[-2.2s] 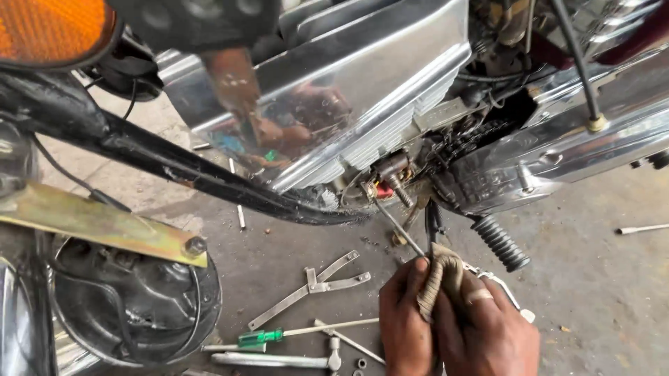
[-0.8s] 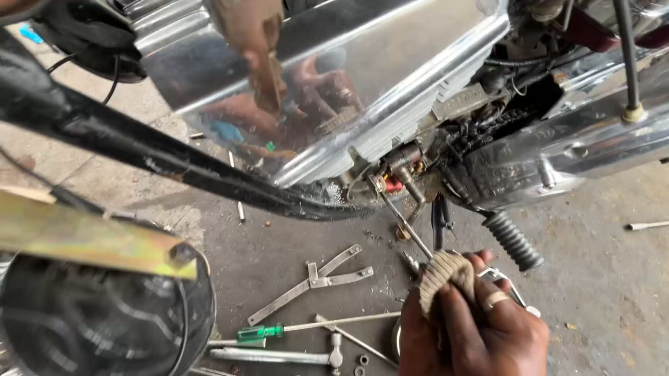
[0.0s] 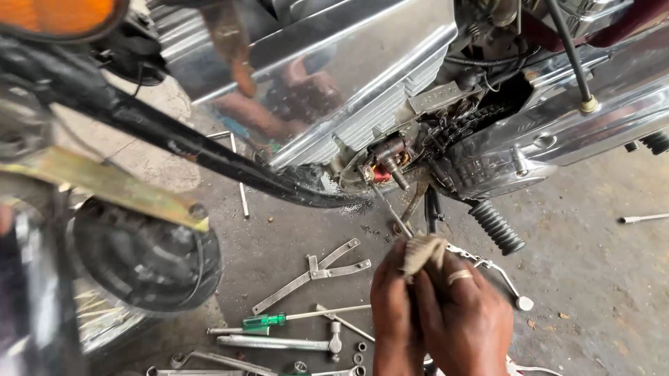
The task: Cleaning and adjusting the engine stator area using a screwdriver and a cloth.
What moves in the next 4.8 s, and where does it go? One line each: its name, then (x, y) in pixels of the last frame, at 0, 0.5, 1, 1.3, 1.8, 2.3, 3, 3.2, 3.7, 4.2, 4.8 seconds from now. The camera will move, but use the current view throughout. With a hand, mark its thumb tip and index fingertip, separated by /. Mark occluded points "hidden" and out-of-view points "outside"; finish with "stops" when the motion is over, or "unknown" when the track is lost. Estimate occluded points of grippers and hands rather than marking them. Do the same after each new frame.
green-handled flat screwdriver: (407, 231) (403, 227) (404, 230) (400, 231) (398, 232) (403, 226) (428, 218) (442, 221) (420, 217) stops
beige ribbed cloth: (424, 256) (423, 245) (429, 259) (419, 249) (428, 257) (419, 244) (462, 251) (487, 263) (454, 251) (445, 253) (445, 253)
left hand: (396, 247)/(426, 242) (395, 238)/(423, 230) (397, 243)/(420, 242) (389, 241)/(432, 232) (404, 234)/(415, 248) (392, 241)/(422, 227) (433, 223)/(440, 228) (450, 225)/(444, 230) (430, 219)/(425, 223) (425, 226)/(420, 225) (426, 222)/(426, 229)
right hand: (420, 277)/(437, 256) (425, 255)/(424, 246) (419, 286)/(442, 252) (411, 269)/(429, 245) (434, 288)/(427, 267) (420, 258)/(428, 243) (467, 266)/(449, 267) (487, 277)/(476, 268) (457, 273)/(465, 250) (445, 273)/(456, 249) (445, 273)/(457, 247)

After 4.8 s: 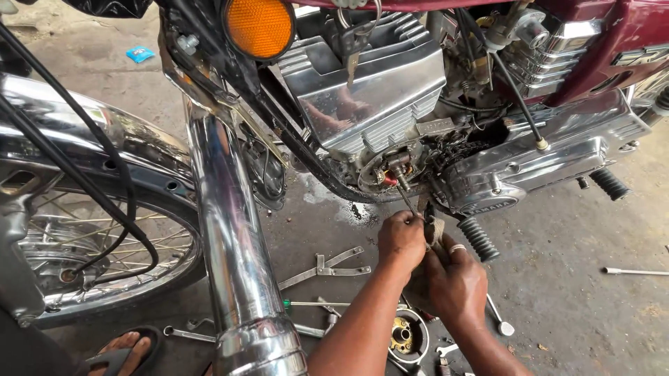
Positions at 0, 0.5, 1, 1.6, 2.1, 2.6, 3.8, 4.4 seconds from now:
green-handled flat screwdriver: (413, 211) (416, 223) (413, 224) (408, 219) (415, 221) (412, 225) (417, 218) (422, 220)
beige ribbed cloth: (433, 236) (428, 259) (421, 245) (422, 249) (444, 267) (417, 244) (445, 260) (449, 262)
left hand: (421, 214)/(421, 222) (421, 231)/(433, 239) (410, 226)/(438, 224) (413, 227)/(431, 237) (420, 228)/(436, 233) (406, 228)/(435, 224) (427, 216)/(428, 236) (430, 218)/(442, 231)
right hand: (431, 249)/(442, 234) (441, 243)/(424, 250) (427, 243)/(434, 248) (428, 252)/(439, 250) (445, 246)/(426, 245) (421, 251)/(431, 247) (450, 240)/(434, 239) (452, 241)/(433, 240)

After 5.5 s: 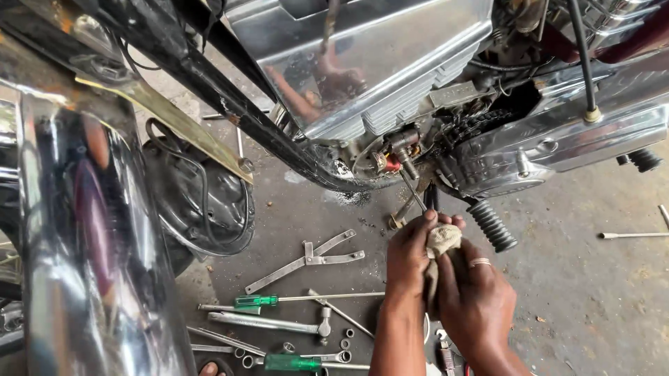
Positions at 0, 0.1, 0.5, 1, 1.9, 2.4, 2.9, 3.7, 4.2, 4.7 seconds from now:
green-handled flat screwdriver: (422, 207) (428, 220) (441, 216) (431, 219) (427, 210) (433, 199) (433, 206) (421, 212) (432, 203) (429, 198)
beige ribbed cloth: (441, 245) (438, 249) (482, 268) (435, 247) (427, 245) (446, 238) (465, 252) (460, 257) (439, 239) (454, 235)
left hand: (429, 217)/(445, 226) (421, 223)/(449, 225) (435, 226)/(464, 234) (424, 228)/(458, 219) (421, 218)/(456, 214) (438, 208)/(458, 214) (450, 201)/(447, 217) (447, 205)/(443, 223) (425, 215)/(457, 210) (437, 205)/(446, 224)
right hand: (441, 259)/(458, 241) (440, 256)/(458, 241) (468, 243)/(443, 245) (443, 251)/(454, 241) (448, 232)/(445, 231) (454, 240)/(471, 221) (466, 244)/(459, 233) (461, 254)/(461, 240) (442, 245)/(455, 229) (455, 234)/(463, 225)

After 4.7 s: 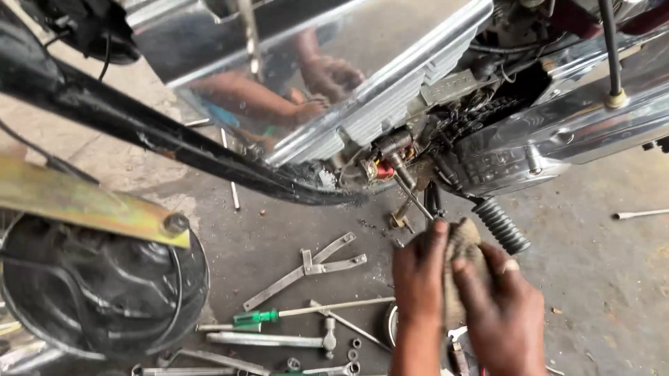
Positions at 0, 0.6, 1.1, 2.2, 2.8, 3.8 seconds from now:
green-handled flat screwdriver: (429, 216) (422, 213) (415, 206) (431, 187) (437, 193) (433, 211)
beige ribbed cloth: (460, 259) (467, 267) (435, 242) (460, 246) (485, 250) (455, 240)
left hand: (437, 226)/(450, 244) (441, 217)/(450, 235) (398, 217)/(438, 209) (434, 198)/(433, 182) (422, 187)/(421, 174) (430, 220)/(477, 213)
right hand: (461, 260)/(470, 245) (465, 250)/(441, 255) (441, 274)/(457, 249) (471, 256)/(472, 249) (495, 265)/(511, 237) (462, 253)/(458, 246)

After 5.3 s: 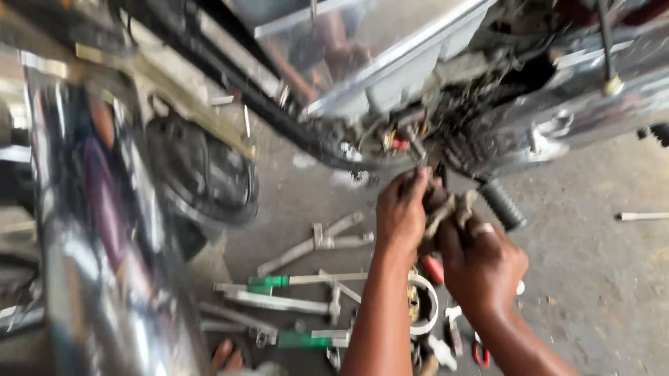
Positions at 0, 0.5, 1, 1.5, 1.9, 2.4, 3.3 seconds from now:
green-handled flat screwdriver: (429, 178) (428, 188) (425, 184) (426, 174) (484, 237) (488, 215) (540, 241)
beige ribbed cloth: (445, 213) (451, 224) (441, 213) (443, 230) (515, 265) (524, 240) (515, 267)
left hand: (424, 173)/(435, 180) (427, 175)/(433, 185) (415, 173)/(413, 169) (438, 184)/(443, 192) (475, 208)/(486, 231) (518, 227)/(498, 234) (583, 287)/(574, 260)
right hand: (444, 221)/(457, 220) (452, 227)/(459, 210) (449, 218)/(443, 209) (467, 234)/(463, 254) (546, 283)/(538, 271) (536, 263)/(531, 253) (548, 298)/(515, 270)

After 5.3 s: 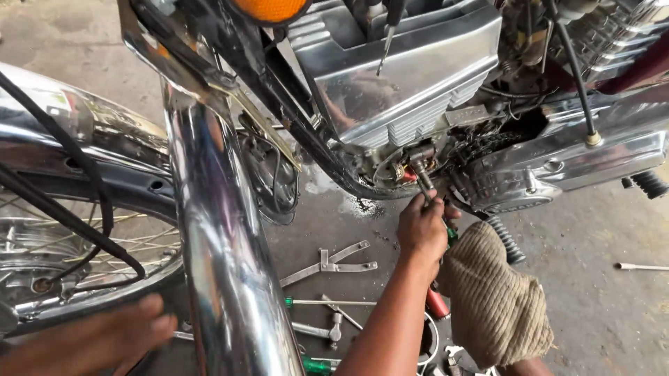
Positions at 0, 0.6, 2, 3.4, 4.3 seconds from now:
beige ribbed cloth: (493, 295) (494, 298) (495, 293) (466, 265) (484, 258)
left hand: (438, 202)/(441, 193) (437, 204)/(437, 193) (448, 223)/(444, 247) (435, 223)/(463, 220) (452, 236)/(481, 231)
right hand: (446, 339)/(445, 299) (453, 308)/(448, 270) (436, 273)/(441, 250) (465, 261)/(469, 261) (465, 267)/(475, 268)

